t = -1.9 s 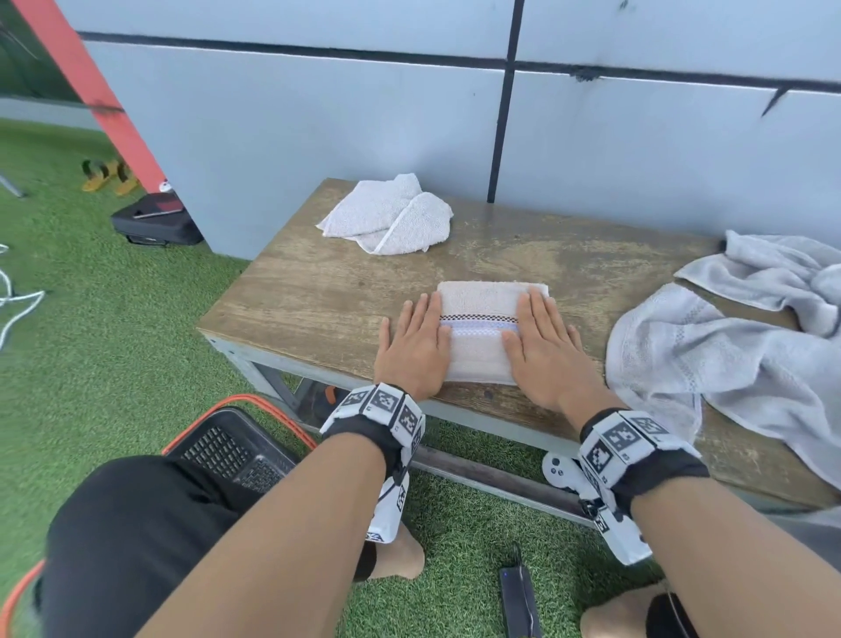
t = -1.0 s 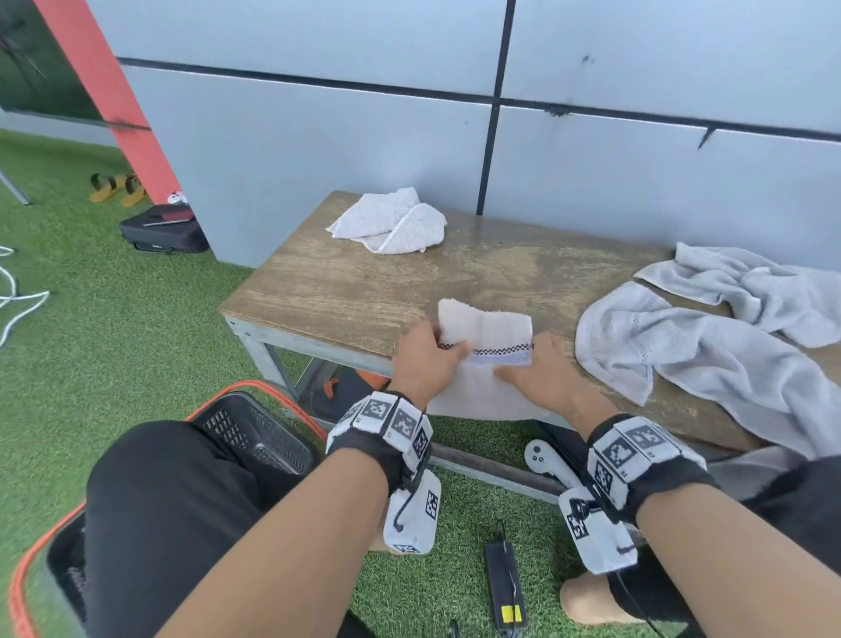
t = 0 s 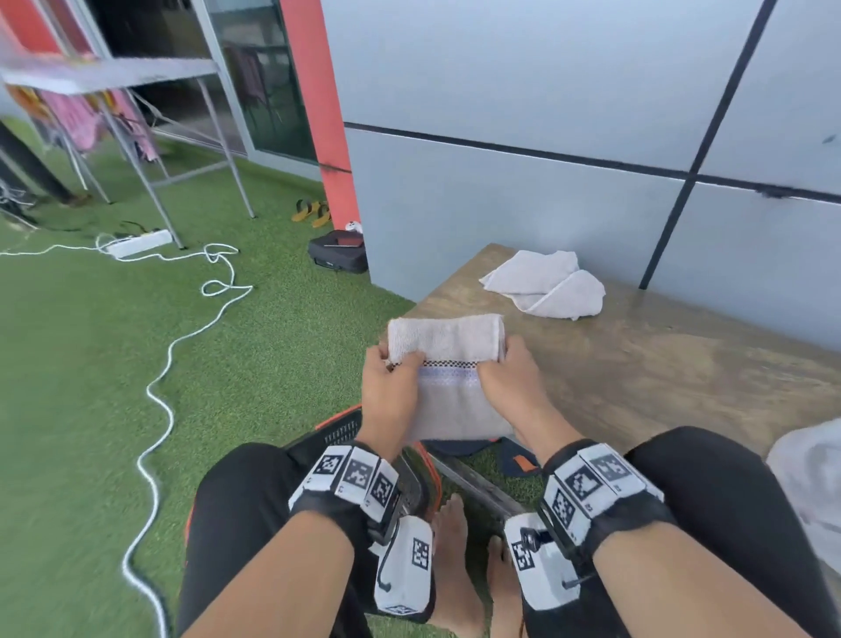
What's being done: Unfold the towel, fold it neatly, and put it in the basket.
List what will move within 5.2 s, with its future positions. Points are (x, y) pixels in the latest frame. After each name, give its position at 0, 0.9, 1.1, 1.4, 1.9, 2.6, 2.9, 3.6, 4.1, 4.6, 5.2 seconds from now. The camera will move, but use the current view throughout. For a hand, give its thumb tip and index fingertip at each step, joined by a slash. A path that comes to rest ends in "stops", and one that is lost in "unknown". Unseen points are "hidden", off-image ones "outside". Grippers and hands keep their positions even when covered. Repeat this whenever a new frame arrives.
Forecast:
small pale towel with checkered stripe: (448, 376) (344, 484) (348, 484) (349, 487) (349, 483) hidden hidden hidden hidden hidden hidden
small pale towel with checkered stripe: (547, 284) (547, 284) (547, 284) (547, 284) (547, 284) (547, 284) (547, 284) (547, 310) (568, 331) (588, 368) (598, 384)
left hand: (419, 351)/(407, 351) (327, 492)/(336, 487) (334, 497)/(341, 489) (333, 502)/(338, 495) (334, 480)/(333, 488) (384, 338)/(388, 340) (476, 322)/(479, 323) (555, 349)/(556, 325) (600, 337)/(616, 323) (664, 373)/(688, 372) (658, 351)/(663, 353)
right hand: (489, 366)/(486, 347) (361, 470)/(353, 463) (362, 478)/(359, 468) (363, 480)/(365, 472) (364, 467)/(362, 463) (404, 327)/(400, 328) (502, 320)/(504, 297) (571, 336)/(570, 340) (639, 351)/(643, 358) (701, 375)/(698, 384) (674, 350)/(680, 371)

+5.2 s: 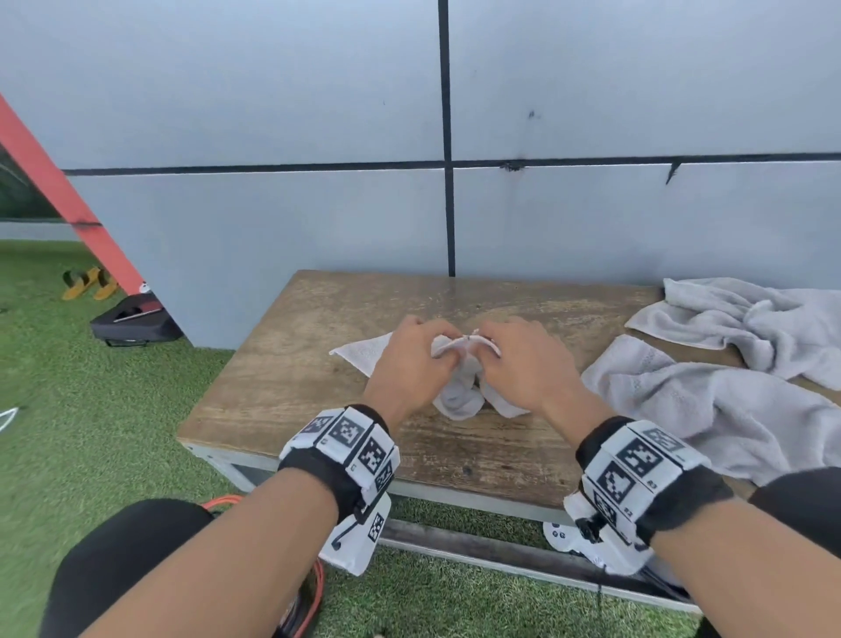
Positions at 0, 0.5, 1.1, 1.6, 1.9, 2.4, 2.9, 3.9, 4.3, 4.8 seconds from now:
small pale towel with checkered stripe: (449, 374) (461, 368) (459, 356) (467, 336) (456, 337) (462, 352) (443, 348) (460, 302) (462, 106) (456, 324)
left hand: (462, 348)/(467, 348) (465, 305)/(460, 332) (454, 273)/(471, 288) (391, 254)/(409, 250) (355, 251)/(371, 244) (406, 332)/(413, 290) (373, 276)/(374, 288) (369, 180)/(372, 190) outside (377, 316)/(380, 327)
right hand: (475, 342)/(485, 360) (484, 323)/(499, 307) (475, 331)/(496, 305) (514, 274)/(513, 287) (475, 288)/(492, 301) (493, 296)/(508, 320) (509, 352)/(537, 354) (553, 241)/(554, 250) outside (559, 319)/(567, 324)

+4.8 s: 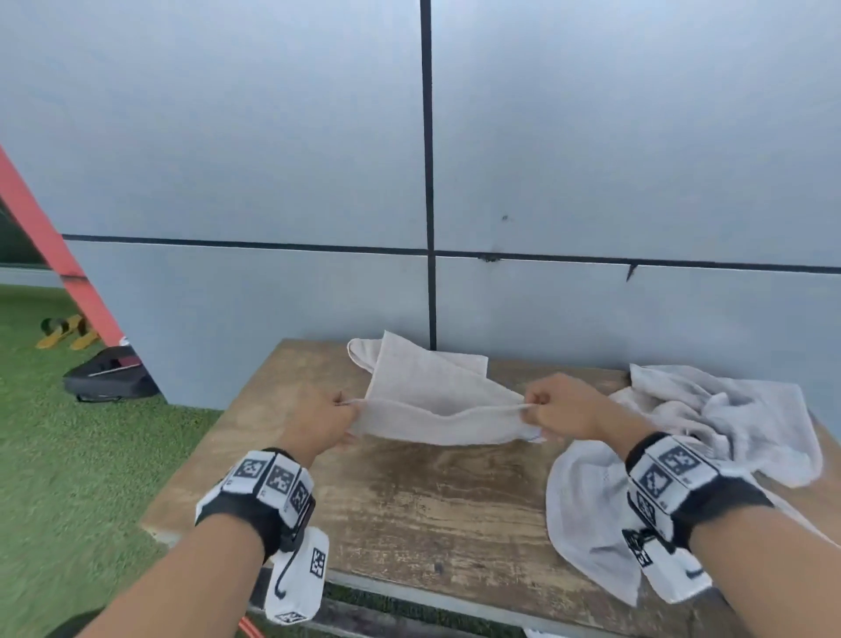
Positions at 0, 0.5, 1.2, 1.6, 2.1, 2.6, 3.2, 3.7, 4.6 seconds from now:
small pale towel with checkered stripe: (436, 395) (426, 402) (434, 366) (436, 326) (428, 355) (417, 405) (422, 471) (428, 503) (442, 461)
left hand: (356, 404)/(358, 415) (399, 423)/(391, 444) (378, 340)/(383, 349) (360, 292)/(365, 306) (329, 341)/(339, 345) (291, 396)/(303, 405) (306, 473)/(307, 494) (310, 465)/(320, 473) (373, 380)/(374, 376)
right hand: (529, 414)/(535, 421) (462, 419)/(461, 426) (493, 351)/(490, 359) (504, 308)/(503, 315) (526, 350)/(523, 359) (525, 409)/(527, 423) (517, 485)/(512, 487) (516, 454)/(522, 471) (499, 384)/(500, 373)

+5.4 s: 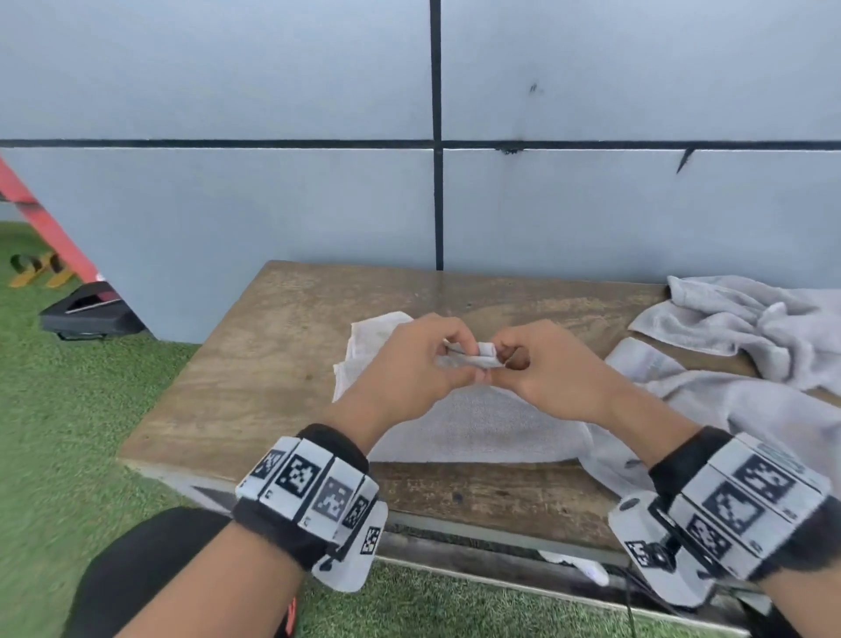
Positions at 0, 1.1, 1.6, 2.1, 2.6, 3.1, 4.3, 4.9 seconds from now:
small pale towel with checkered stripe: (467, 405) (475, 410) (478, 411) (479, 411) (479, 411) (492, 402) (463, 396) (453, 361)
left hand: (484, 374)/(474, 359) (484, 339)/(473, 339) (479, 333)/(470, 333) (478, 331)/(476, 340) (485, 336)/(477, 350) (448, 368)/(435, 385) (309, 375)/(313, 388) (282, 283)/(280, 290)
right hand: (478, 374)/(500, 382) (501, 324)/(496, 334) (496, 329)/(483, 328) (497, 334)/(492, 330) (486, 334)/(485, 342) (525, 295)/(520, 305) (569, 272)/(561, 287) (585, 213)/(577, 224)

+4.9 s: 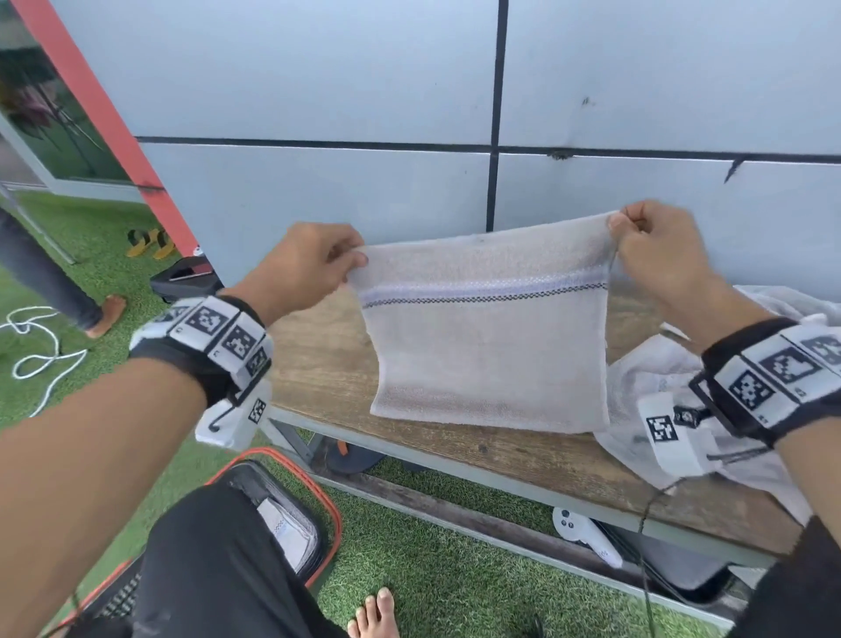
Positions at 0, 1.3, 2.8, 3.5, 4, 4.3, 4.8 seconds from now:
small pale towel with checkered stripe: (489, 329) (479, 403) (482, 392) (480, 388) (485, 328) (483, 375) (484, 375)
left hand: (360, 256)/(358, 262) (379, 379)/(375, 390) (397, 348)/(387, 352) (389, 338)/(390, 334) (385, 341)/(385, 332) (396, 384)/(382, 385) (387, 382)/(377, 390)
right hand: (614, 214)/(606, 223) (599, 373)/(599, 392) (572, 349)/(573, 354) (588, 343)/(578, 339) (607, 351)/(600, 345) (601, 391)/(618, 415) (603, 384)/(617, 405)

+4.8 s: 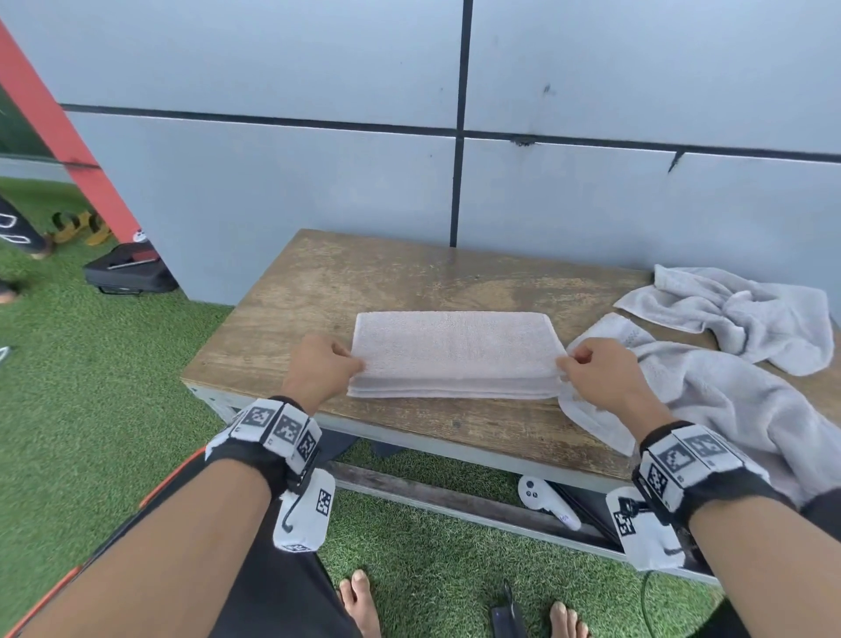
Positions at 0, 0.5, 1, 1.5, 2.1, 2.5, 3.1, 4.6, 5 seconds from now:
left hand: (358, 364)/(349, 372) (354, 389)/(346, 380) (362, 361)/(358, 349) (455, 348)/(449, 321) (451, 351)/(438, 317) (429, 351)/(414, 317) (425, 352)/(402, 319) (406, 386)/(409, 389) (401, 388)/(434, 393)
right hand: (565, 358)/(578, 378) (556, 386)/(573, 401) (549, 349)/(560, 349) (464, 350)/(462, 321) (474, 353)/(487, 320) (478, 356)/(495, 321) (494, 356)/(521, 322) (504, 410)/(491, 362) (508, 454)/(481, 374)

